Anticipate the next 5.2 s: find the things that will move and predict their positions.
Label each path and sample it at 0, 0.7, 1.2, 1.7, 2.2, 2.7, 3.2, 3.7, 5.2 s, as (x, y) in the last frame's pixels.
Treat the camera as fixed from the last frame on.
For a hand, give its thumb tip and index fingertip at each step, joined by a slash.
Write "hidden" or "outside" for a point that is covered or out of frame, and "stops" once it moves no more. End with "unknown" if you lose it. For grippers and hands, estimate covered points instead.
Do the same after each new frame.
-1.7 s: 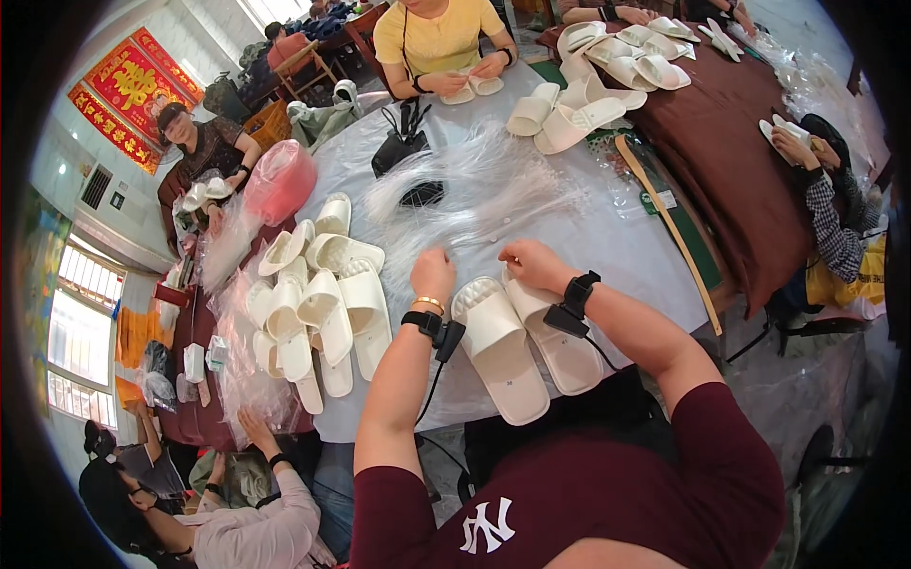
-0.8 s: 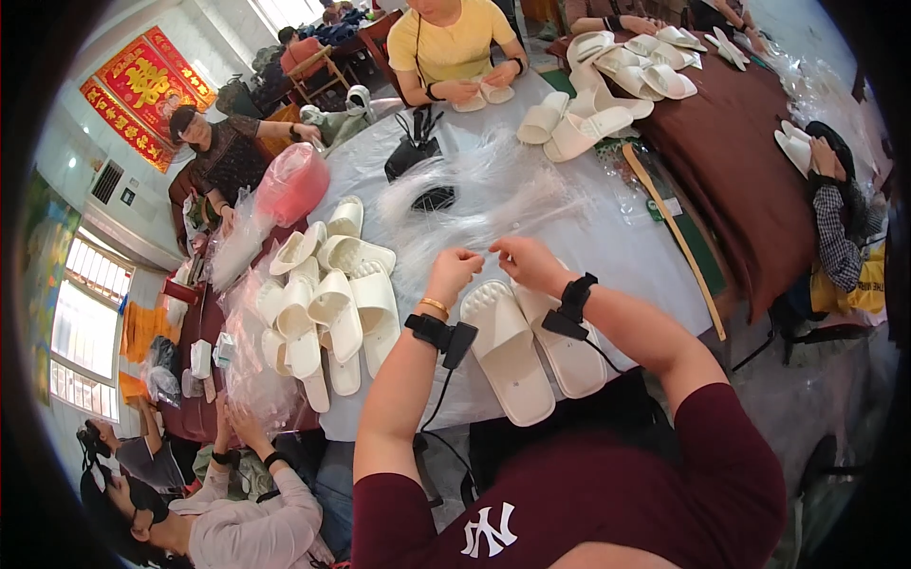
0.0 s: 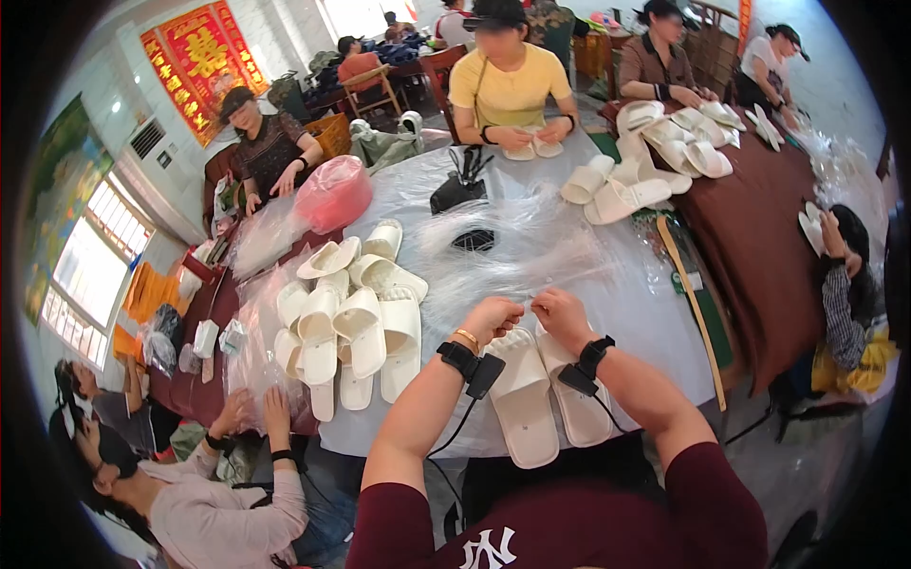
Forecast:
thin clear plastic tie: (528, 304) (539, 310) (527, 400) (595, 377) (580, 420) (565, 460) (564, 463) (571, 468) (563, 461)
left hand: (521, 307)/(517, 314) (545, 310)/(536, 278) (546, 310)/(534, 275) (544, 335)/(543, 321) (529, 428)/(526, 422) (533, 468)/(532, 463) (539, 481)/(532, 479) (550, 481)/(542, 479) (552, 480)/(536, 484)
right hand: (536, 306)/(537, 306) (547, 309)/(547, 307) (538, 402)/(540, 401) (606, 373)/(603, 376) (590, 401)/(589, 408) (587, 442)/(588, 448) (586, 442)/(588, 448) (590, 437)/(592, 443) (584, 428)/(586, 433)

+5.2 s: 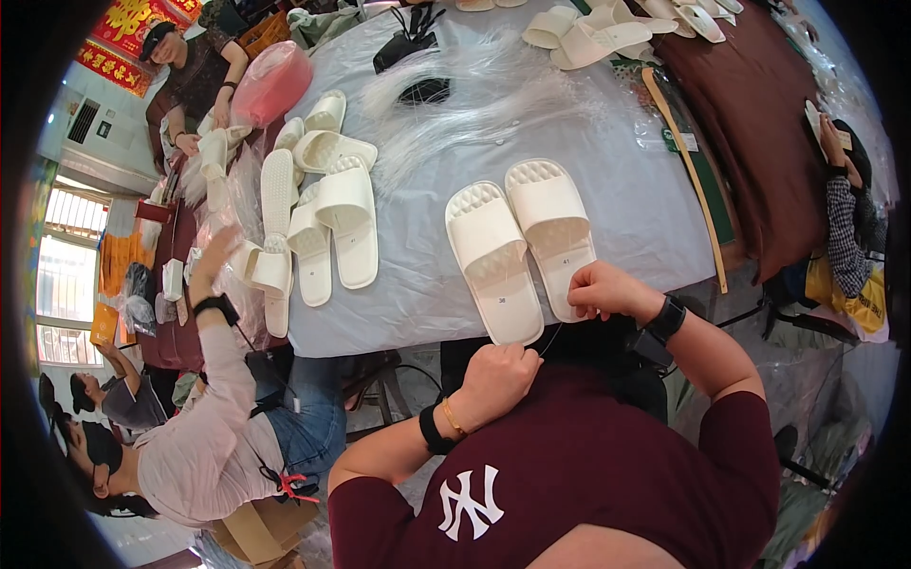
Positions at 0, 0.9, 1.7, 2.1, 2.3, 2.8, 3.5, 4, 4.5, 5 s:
thin clear plastic tie: (551, 340) (550, 254) (512, 216) (501, 187) stops
left hand: (540, 364)/(523, 369) (511, 272)/(509, 259) (452, 207)/(443, 213) (475, 174)/(476, 173) (493, 178)/(496, 177) (498, 184)/(499, 182) (499, 187)/(499, 186) stops
right hand: (573, 300)/(575, 306) (582, 246)/(576, 247) (564, 170)/(565, 171) (531, 160)/(531, 159) (522, 177)/(522, 173) (519, 184)/(517, 181) (517, 187)/(517, 185) stops

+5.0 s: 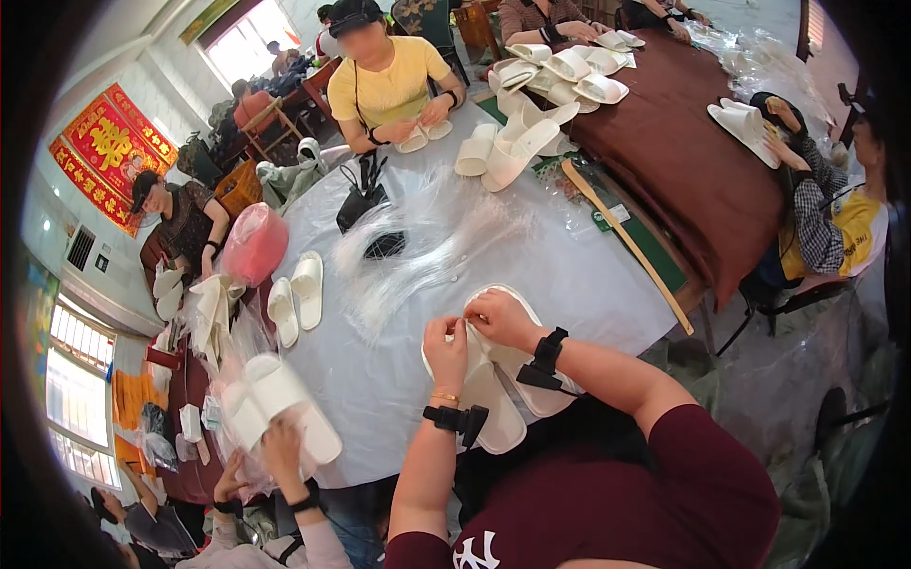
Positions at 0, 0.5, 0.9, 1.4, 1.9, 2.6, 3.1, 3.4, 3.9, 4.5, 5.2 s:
pair of white slippers: (500, 371) (500, 371) (500, 371) (500, 371) (500, 371) (500, 371) (500, 371) (495, 365) (493, 352) (476, 352) (323, 373)
pair of white slippers: (743, 129) (743, 129) (743, 129) (743, 129) (594, 225) (596, 220) (595, 217) (611, 210) (592, 248) (566, 314) (568, 318)
left hand: (461, 321)/(459, 322) (462, 322)/(458, 323) (463, 326)/(461, 329) (428, 352)/(456, 310) outside outside (483, 495)/(517, 482) (512, 385)/(491, 392) (498, 348)/(488, 364) (489, 341)/(478, 356) (321, 368)/(315, 379)
right hand: (472, 320)/(471, 316) (472, 325)/(472, 322) (473, 325)/(475, 321) (519, 279)/(514, 263) (611, 217)/(620, 204) (604, 215)/(617, 205) (616, 204)/(619, 201) (632, 206)/(632, 199) (618, 247)/(622, 238) (579, 308)/(585, 302) (577, 316)/(580, 311)

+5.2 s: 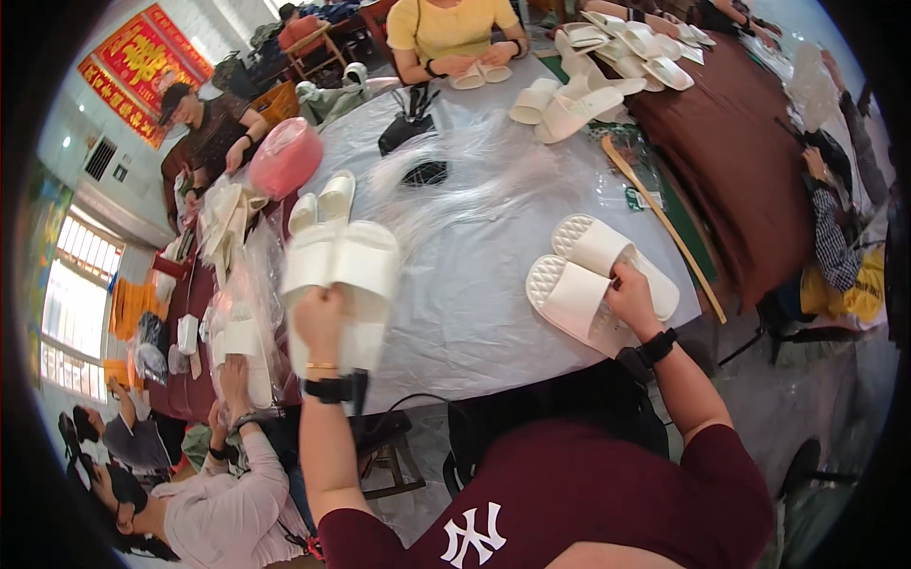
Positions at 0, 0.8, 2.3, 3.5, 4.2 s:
pair of white slippers: (342, 292) (302, 303) stops
pair of white slippers: (601, 283) (540, 315) stops
thin clear plastic tie: hidden (591, 208) (718, 130) (551, 361) (561, 397)
left hand: (340, 286)/(331, 297) (475, 299)/(457, 279) (452, 248)/(433, 214) (516, 349)/(533, 366) (547, 384)/(530, 408)
right hand: (609, 283)/(613, 279) (600, 221)/(597, 214) (736, 141)/(732, 135) (571, 362)/(569, 357) (580, 388)/(585, 385)

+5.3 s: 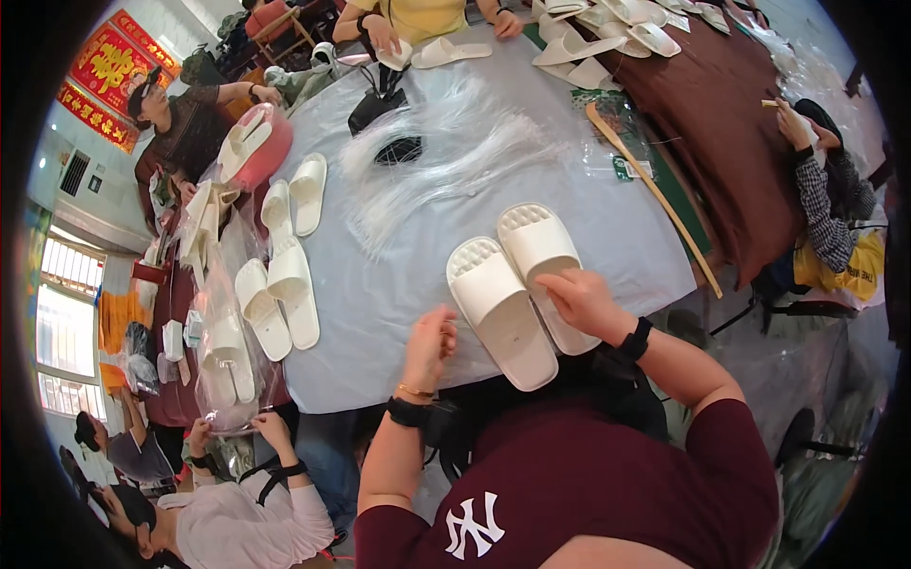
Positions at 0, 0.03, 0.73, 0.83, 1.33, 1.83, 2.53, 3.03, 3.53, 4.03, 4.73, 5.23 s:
thin clear plastic tie: (515, 293) (517, 293) (507, 246) (504, 244) (485, 227) (487, 235) (499, 229) stops
left hand: (447, 307)/(459, 318) (437, 305)/(450, 314) (415, 254)/(424, 255) (415, 247)/(423, 246) (468, 208)/(469, 198) (462, 209)/(468, 201) (494, 234)/(498, 235) (492, 237)/(495, 239) (492, 237)/(495, 238) (494, 238)/(497, 240) stops
right hand: (551, 289)/(545, 282) (555, 287)/(549, 280) (547, 203)/(544, 200) (544, 201)/(540, 196) (507, 222)/(500, 216) (502, 239)/(495, 234) (508, 225)/(504, 221) (507, 228)/(501, 224) (507, 230)/(502, 225) stops

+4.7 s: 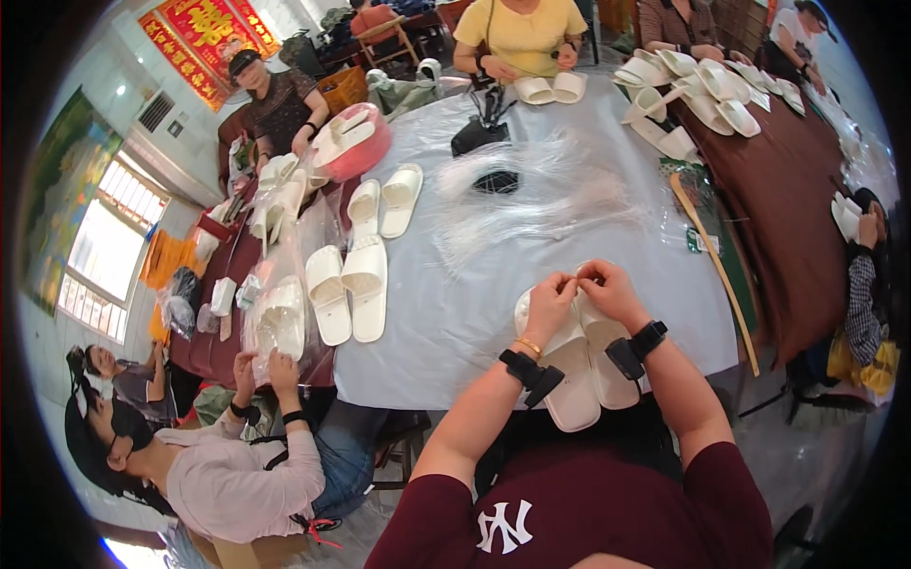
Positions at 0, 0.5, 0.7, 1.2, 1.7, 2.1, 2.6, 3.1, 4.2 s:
pair of white slippers: (584, 353) (584, 353) (584, 353) (584, 353) (570, 350) (496, 340) (367, 280) (379, 279) (379, 279)
left hand: (574, 281)/(574, 281) (575, 283)/(574, 281) (576, 284)/(573, 281) (575, 286)/(570, 280) (582, 355)/(566, 351) (502, 342)/(493, 344) (406, 297)/(390, 284) (509, 344)/(500, 333) (499, 355)/(494, 341)
right hand: (584, 281)/(582, 279) (582, 278)/(582, 277) (579, 281)/(579, 279) (580, 281)/(579, 279) (615, 294)/(615, 287) (655, 280)/(648, 273) unknown

